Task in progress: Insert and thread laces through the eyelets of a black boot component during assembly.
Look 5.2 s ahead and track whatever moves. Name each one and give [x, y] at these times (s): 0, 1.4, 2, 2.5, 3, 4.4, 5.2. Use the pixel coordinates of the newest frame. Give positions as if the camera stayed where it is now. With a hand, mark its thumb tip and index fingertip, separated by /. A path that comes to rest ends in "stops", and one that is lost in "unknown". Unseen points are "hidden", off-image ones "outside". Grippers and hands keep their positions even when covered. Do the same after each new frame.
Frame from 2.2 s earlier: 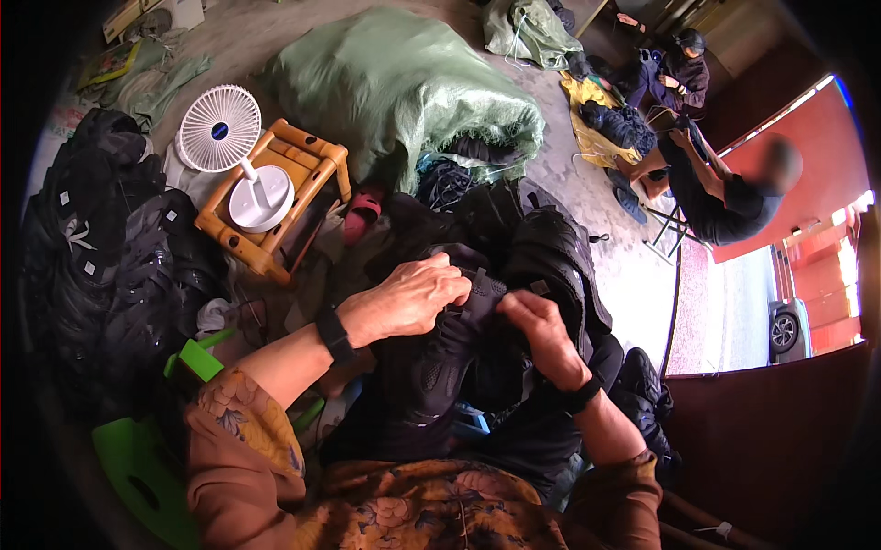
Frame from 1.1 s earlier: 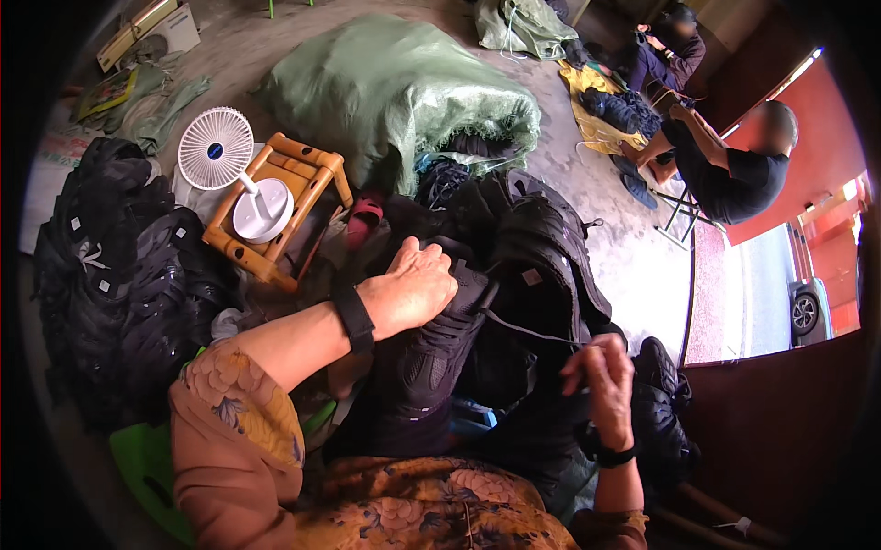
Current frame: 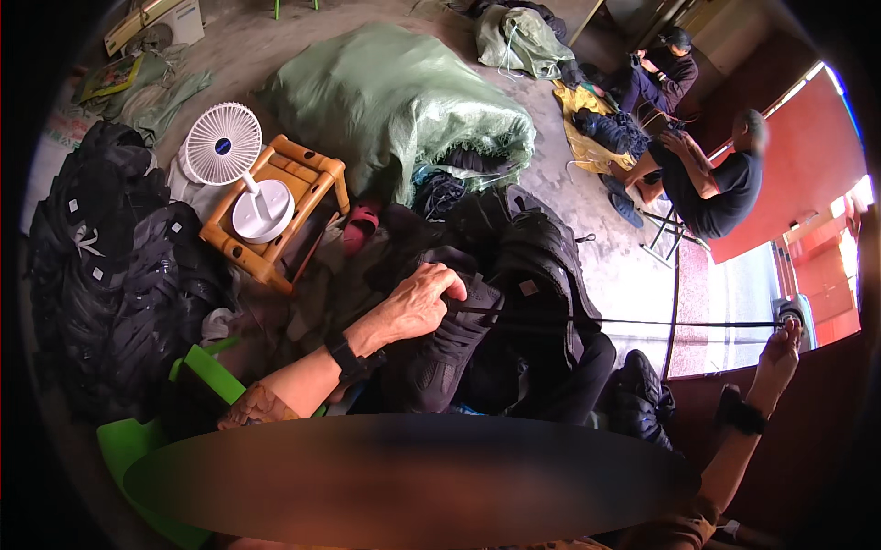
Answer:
black shoelace: [578, 319] [414, 302] [448, 317] [448, 318] [452, 321] [611, 291] [542, 315]
left hand: [432, 297]/[454, 291] [229, 194]/[233, 180] [419, 305]/[422, 301] [420, 297]/[417, 298] [428, 301]/[429, 301] [454, 337]/[450, 319] [470, 338]/[466, 327]
right hand: [795, 329]/[792, 315] [501, 321]/[495, 330] [479, 316]/[488, 316] [489, 320]/[491, 325] [488, 318]/[489, 325] [810, 206]/[804, 191] [655, 267]/[639, 262]

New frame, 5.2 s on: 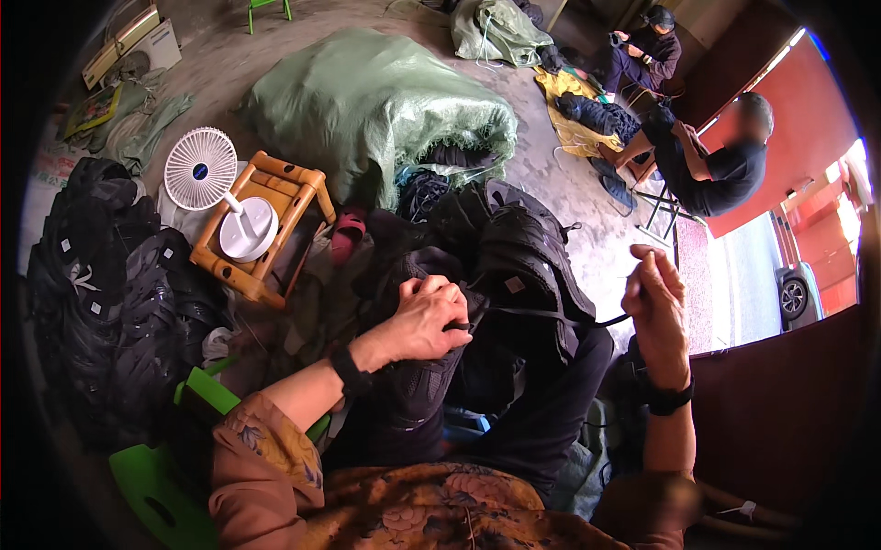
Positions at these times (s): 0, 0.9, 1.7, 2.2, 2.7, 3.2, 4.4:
black boot upper: [427, 357] [430, 344] [422, 346] [427, 345] [427, 349] [428, 339] [422, 337]
black shoelace: [530, 313] [442, 324] [440, 297] [528, 301] [532, 320] [444, 296] [436, 317]
left hand: [460, 341]/[456, 329] [418, 313]/[430, 294] [414, 311]/[420, 292] [419, 292]/[438, 280] [467, 299]/[465, 293] [336, 206]/[344, 211] [399, 293]/[397, 287]
right hand: [648, 256]/[630, 252] [614, 330]/[609, 309] [487, 286]/[479, 275] [734, 275]/[727, 273] [769, 344]/[762, 323] [617, 371]/[611, 364] [471, 314]/[480, 315]

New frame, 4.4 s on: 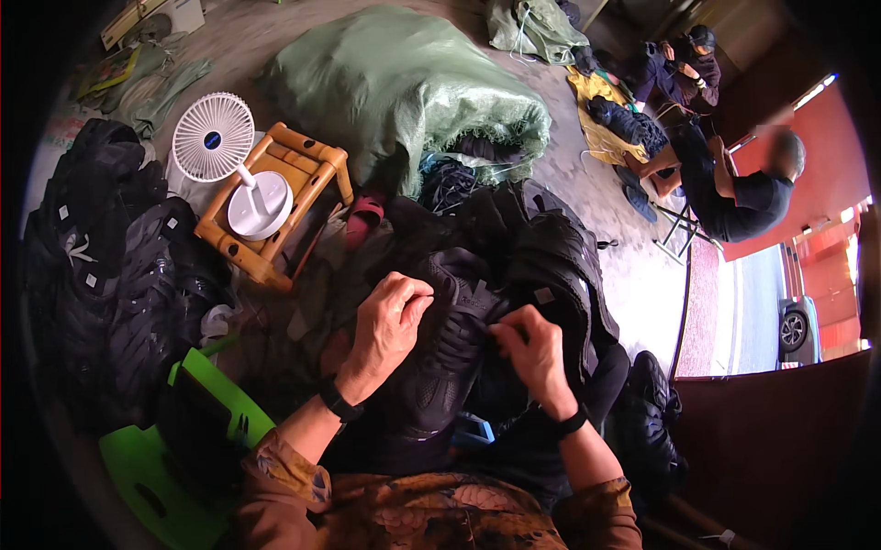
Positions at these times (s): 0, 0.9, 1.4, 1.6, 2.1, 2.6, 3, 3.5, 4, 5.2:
black shoelace: [461, 324] [459, 328] [464, 323] [463, 326] [516, 327] [540, 350] [470, 327] [447, 311] [457, 326] hidden
left hand: [426, 297]/[424, 289] [443, 307]/[437, 297] [449, 305]/[455, 290] [439, 309]/[457, 298] [491, 343]/[487, 333] [496, 370]/[487, 363] [449, 309]/[472, 277] [434, 318]/[443, 282] [407, 279]/[408, 243] [428, 317]/[432, 275]
right hand: [498, 325]/[507, 326] [501, 326]/[508, 298] [501, 318]/[503, 321] [594, 308]/[577, 317] [595, 313]/[580, 318] [681, 384]/[675, 393] [517, 318]/[513, 305] [461, 306]/[456, 298] [597, 358]/[612, 336] [584, 309]/[578, 298]

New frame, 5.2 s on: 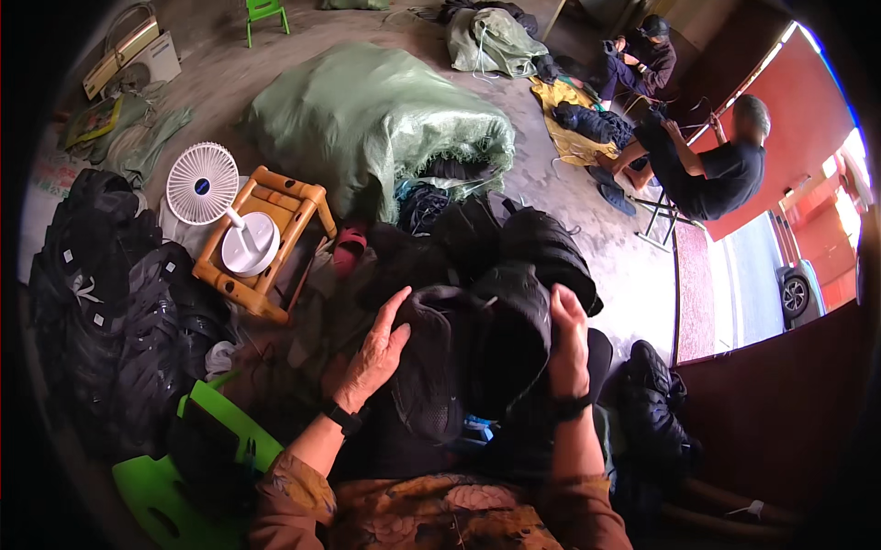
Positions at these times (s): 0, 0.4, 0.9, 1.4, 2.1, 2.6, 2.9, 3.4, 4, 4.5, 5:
black boot upper: [429, 364] [423, 361] [411, 362] [421, 365] [427, 362] [424, 358] [414, 361] [403, 358] [423, 354] stops
black boot upper with logo: [516, 323] [481, 339] [482, 361] [505, 349] [522, 316] [517, 325] stops
dark gray shoelace: hidden hidden hidden hidden hidden hidden hidden hidden hidden [533, 436] [455, 489]
left hand: [408, 328]/[407, 289] [431, 300]/[429, 269] [401, 297]/[417, 278] [413, 290]/[427, 280] [415, 289]/[427, 283] [398, 297]/[406, 281] [393, 335]/[406, 306] [391, 327]/[394, 298] [415, 335]/[422, 310] [517, 453]/[541, 415] [231, 370]/[239, 342]
right hand: [554, 302]/[548, 293] [472, 355]/[504, 320] [508, 374]/[513, 368] [552, 336]/[558, 318] [547, 325]/[556, 293] [578, 414]/[578, 409] [520, 441]/[526, 435] [525, 418]/[526, 421] [587, 414]/[581, 412] [564, 434]/[557, 429] [625, 451]/[613, 439]

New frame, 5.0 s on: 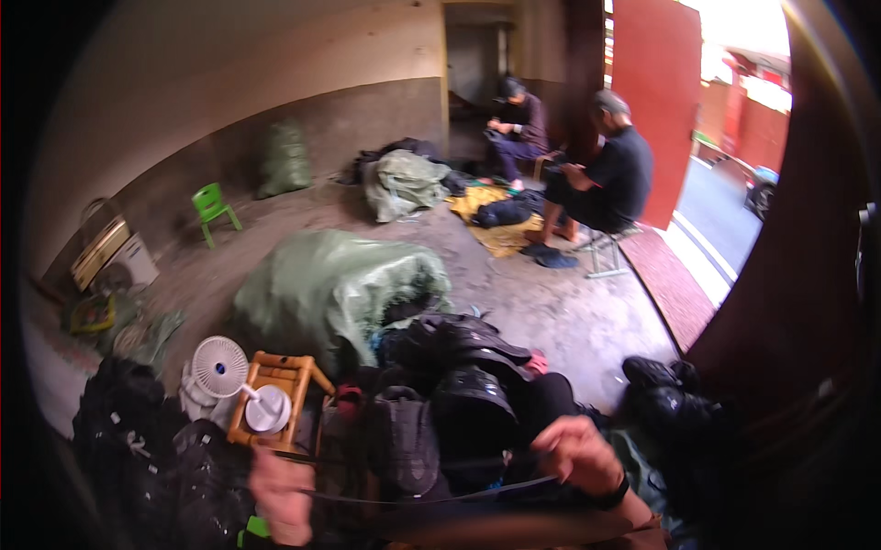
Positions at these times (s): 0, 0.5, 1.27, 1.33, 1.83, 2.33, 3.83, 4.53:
dark gray shoelace: [427, 500] [458, 460] [441, 467] [439, 468] [427, 472] [459, 491] [421, 453] [422, 454]
left hand: [271, 456]/[273, 439] [197, 461]/[196, 453] [463, 500]/[477, 487] [501, 495]/[516, 476] [346, 464]/[349, 454] [321, 498]/[330, 498] [413, 458]/[409, 450] [416, 457]/[412, 450]
right hand: [567, 438]/[549, 434] [691, 361]/[687, 356] [560, 430]/[551, 422] [496, 462]/[485, 452] [518, 477]/[503, 467] [739, 383]/[723, 368] [433, 454]/[440, 452] [433, 448]/[437, 456]

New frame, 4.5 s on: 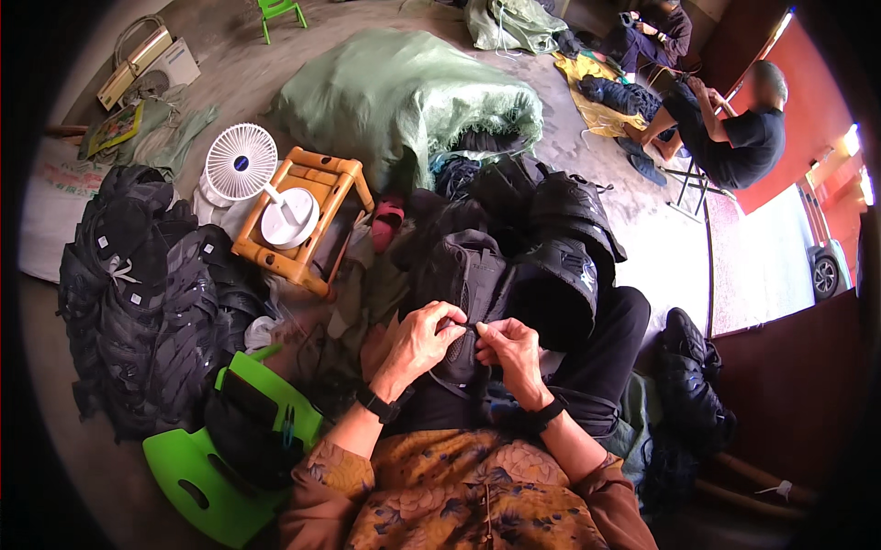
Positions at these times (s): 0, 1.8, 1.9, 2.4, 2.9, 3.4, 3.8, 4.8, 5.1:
black boot upper: [461, 302] [461, 302] [461, 302] [473, 306] [472, 306] [470, 305] [473, 305] [474, 313] [478, 316]
dark gray shoelace: [468, 327] [450, 315] [464, 320] [470, 327] [473, 327] [464, 327] [467, 330] [483, 326] hidden
right hand: [483, 324]/[483, 333] [801, 411]/[805, 400] [752, 368]/[749, 358] [511, 328]/[505, 324] [495, 337]/[496, 341] [492, 335]/[496, 335] [490, 335]/[495, 335] [495, 340]/[495, 315] [493, 348]/[501, 333]

